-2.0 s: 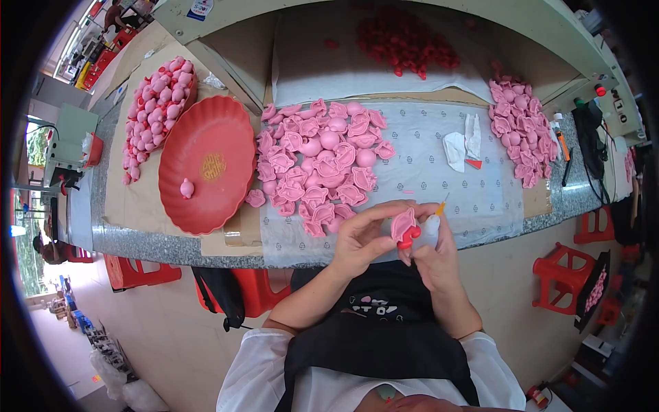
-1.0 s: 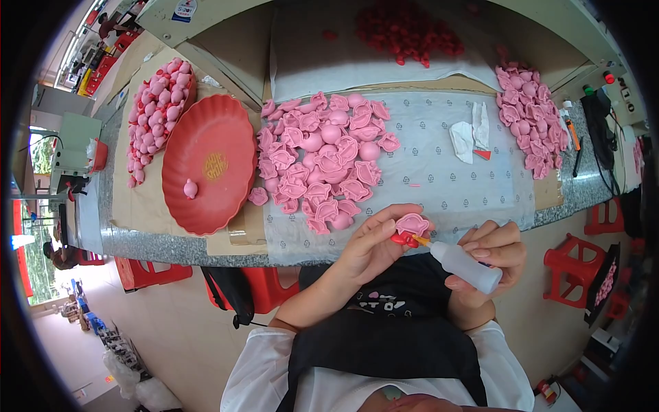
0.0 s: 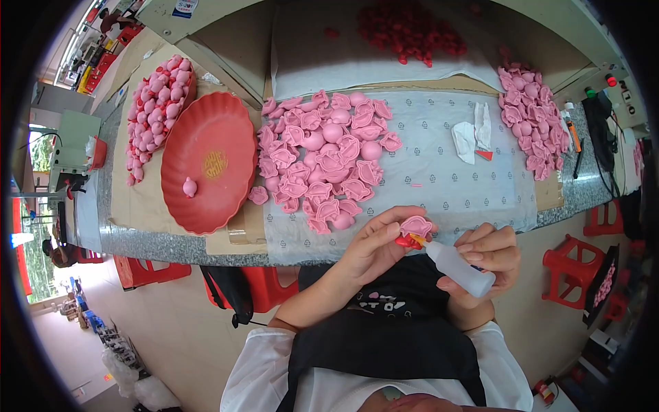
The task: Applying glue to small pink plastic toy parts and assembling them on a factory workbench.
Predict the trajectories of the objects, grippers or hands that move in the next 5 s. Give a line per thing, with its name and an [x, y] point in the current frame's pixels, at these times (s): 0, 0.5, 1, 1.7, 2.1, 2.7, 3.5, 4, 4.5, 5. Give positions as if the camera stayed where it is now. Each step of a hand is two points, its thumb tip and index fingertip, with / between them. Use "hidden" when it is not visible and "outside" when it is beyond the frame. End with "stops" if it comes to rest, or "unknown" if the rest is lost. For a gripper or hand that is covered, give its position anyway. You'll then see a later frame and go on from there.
pink toy body with red feet: [414, 230] [414, 230] [413, 231] [412, 230] [411, 228] [410, 226] [409, 224] [407, 222] stops
right hand: [427, 288]/[470, 259] [427, 286]/[471, 260] [425, 281]/[466, 261] [430, 276]/[472, 258] [437, 273]/[478, 256] [438, 271]/[480, 253] [433, 273]/[474, 254] [427, 281]/[468, 261] [435, 280]/[476, 261] [437, 285]/[482, 263]

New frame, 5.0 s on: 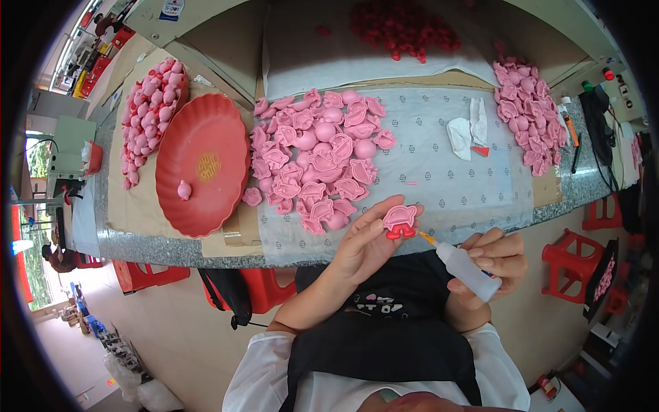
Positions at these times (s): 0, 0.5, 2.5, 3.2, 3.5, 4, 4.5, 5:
translucent glue bottle with orange nozzle: [467, 272] [467, 266] [456, 278] [449, 276] [446, 272] [457, 267] [527, 134] [503, 179]
right hand: [434, 285]/[479, 262] [434, 280]/[478, 258] [422, 292]/[469, 269] [417, 291]/[460, 267] [413, 288]/[457, 265] [431, 280]/[476, 257] [516, 133]/[527, 122] [484, 174]/[484, 162]

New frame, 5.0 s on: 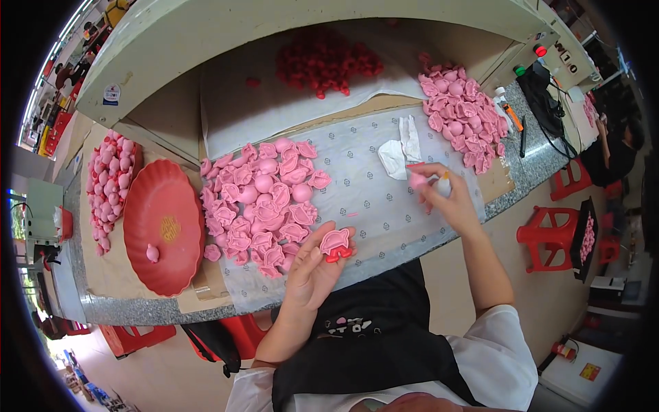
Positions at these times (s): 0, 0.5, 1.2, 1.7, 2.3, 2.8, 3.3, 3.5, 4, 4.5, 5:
translucent glue bottle with orange nozzle: [444, 186] [437, 193] [403, 257] [403, 260] [403, 243] [385, 248] [389, 248] [403, 257] [403, 270] [395, 263] [396, 257]
pink toy body with red feet: [336, 244] [340, 245] [356, 249] [362, 256] [370, 253] [364, 253] [367, 258] [370, 255] [368, 260] [354, 256] [347, 256]
pink rounded half shell: [417, 181] [417, 187] [363, 251] [365, 253] [373, 248] [362, 248] [366, 252] [373, 254] [370, 261] [355, 256] [347, 256]
left hand: [315, 251]/[329, 220] [320, 251]/[339, 223] [339, 251]/[354, 224] [351, 258]/[359, 227] [361, 258]/[363, 223] [360, 267]/[370, 234] [360, 269]/[368, 242] [359, 274]/[356, 243] [363, 269]/[364, 256] [340, 260]/[341, 251] [331, 262]/[330, 255]
right hand: [423, 187]/[421, 175] [435, 194]/[428, 178] [369, 266]/[367, 235] [369, 269]/[365, 240] [376, 263]/[369, 239] [377, 243]/[359, 243] [378, 252]/[364, 249] [370, 268]/[380, 241] [365, 274]/[378, 250] [353, 270]/[361, 246] [363, 262]/[367, 252]

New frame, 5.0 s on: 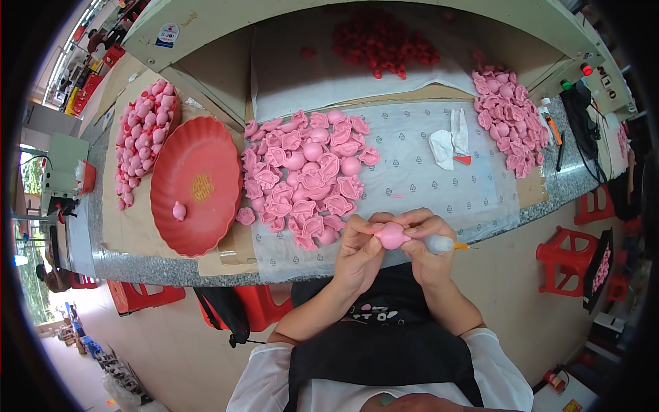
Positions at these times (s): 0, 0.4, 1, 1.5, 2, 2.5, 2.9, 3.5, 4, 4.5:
translucent glue bottle with orange nozzle: [439, 244] [446, 238] [448, 160] [432, 218] [436, 229] [481, 217] [462, 234] [463, 218] [444, 247] [439, 241]
pink toy body with red feet: [391, 236] [401, 232] [382, 215] [388, 219] [394, 230] [389, 230] [389, 225] [384, 220] [401, 238] [400, 234]
pink rounded half shell: [391, 236] [401, 232] [381, 213] [388, 219] [394, 229] [391, 230] [391, 225] [387, 220] [401, 238] [401, 234]
crumpled white tissue: [442, 148] [442, 148] [439, 150] [400, 223] [405, 229] [458, 205] [434, 223] [422, 185] stops
left hand: [375, 240]/[375, 233] [387, 240]/[387, 225] [367, 213]/[390, 207] [379, 216]/[396, 204] [383, 222]/[405, 214] [401, 246]/[390, 219] [402, 231]/[386, 211] [398, 238]/[386, 209] [388, 249]/[386, 233] [390, 245]/[390, 233]
right hand: [406, 244]/[412, 235] [412, 241]/[419, 234] [456, 165]/[446, 145] [404, 226]/[402, 209] [412, 225]/[417, 213] [456, 209]/[464, 202] [430, 227]/[437, 216] [434, 215]/[443, 193] [410, 252]/[418, 239] [414, 245]/[419, 234]

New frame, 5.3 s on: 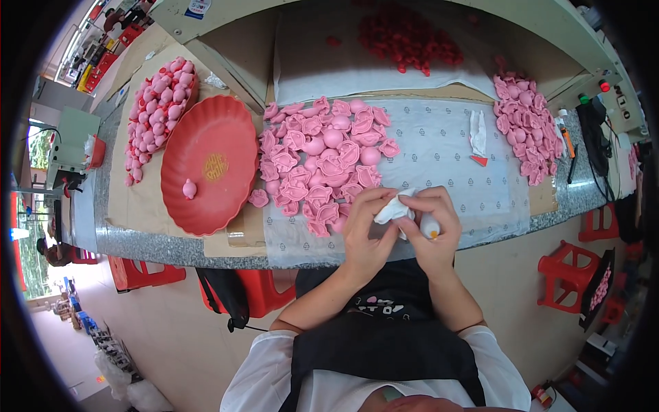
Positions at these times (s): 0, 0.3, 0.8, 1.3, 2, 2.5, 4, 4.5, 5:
translucent glue bottle with orange nozzle: [430, 227] [425, 245] [464, 218] [457, 229] [453, 228] [469, 221] [487, 199] [486, 210] [486, 211]
pink toy body with red feet: [397, 212] [391, 207] [397, 205] [412, 216] [419, 228] [414, 222] [197, 143] stops
pink rounded half shell: [399, 210] [394, 205] [399, 205] [412, 216] [420, 229] [414, 220] [197, 142] stops
crumpled white tissue: [394, 209] [393, 227] [437, 201] [452, 172] stops
left hand: [398, 220]/[391, 199] [395, 221]/[389, 197] [403, 222]/[393, 191] [396, 219]/[402, 205] [421, 245]/[416, 225] [410, 227]/[419, 208] [362, 38]/[346, 18] [383, 3]/outside [423, 37]/[417, 18]
right hand: [404, 215]/[410, 201] [400, 231]/[404, 219] [435, 211]/[447, 189] [422, 232]/[429, 218] [431, 233]/[436, 223] [435, 230]/[440, 205] [467, 193]/[472, 177] [468, 202]/[473, 189] [466, 203]/[471, 189]

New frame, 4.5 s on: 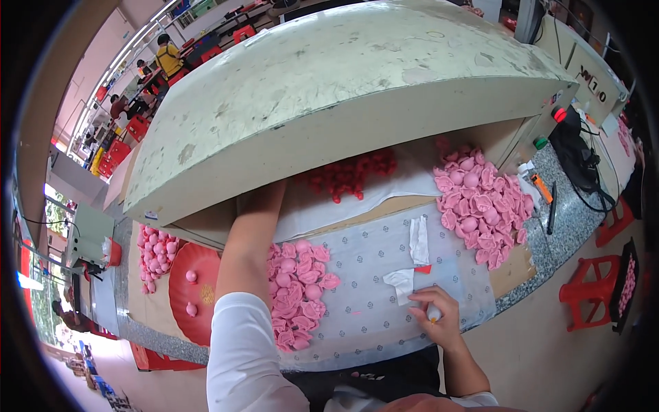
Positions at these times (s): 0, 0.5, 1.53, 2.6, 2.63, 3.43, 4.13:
translucent glue bottle with orange nozzle: [433, 312] [432, 314] [434, 315] [418, 330] [415, 334] [407, 343] [432, 347]
pink round toy with red feet: hidden hidden hidden [381, 325] [378, 328] [351, 336] [357, 340]
left hand: [311, 127]/[299, 110] [355, 150]/[347, 129] [385, 139]/[381, 122] [382, 340]/[381, 310] [382, 344]/[379, 313] [360, 344]/[347, 324] [367, 353]/[354, 326]
right hand: [414, 308]/[416, 296] [411, 310]/[412, 299] [412, 313]/[418, 297] [390, 331]/[396, 311] [386, 333]/[391, 314] [403, 352]/[407, 327] [432, 357]/[445, 332]

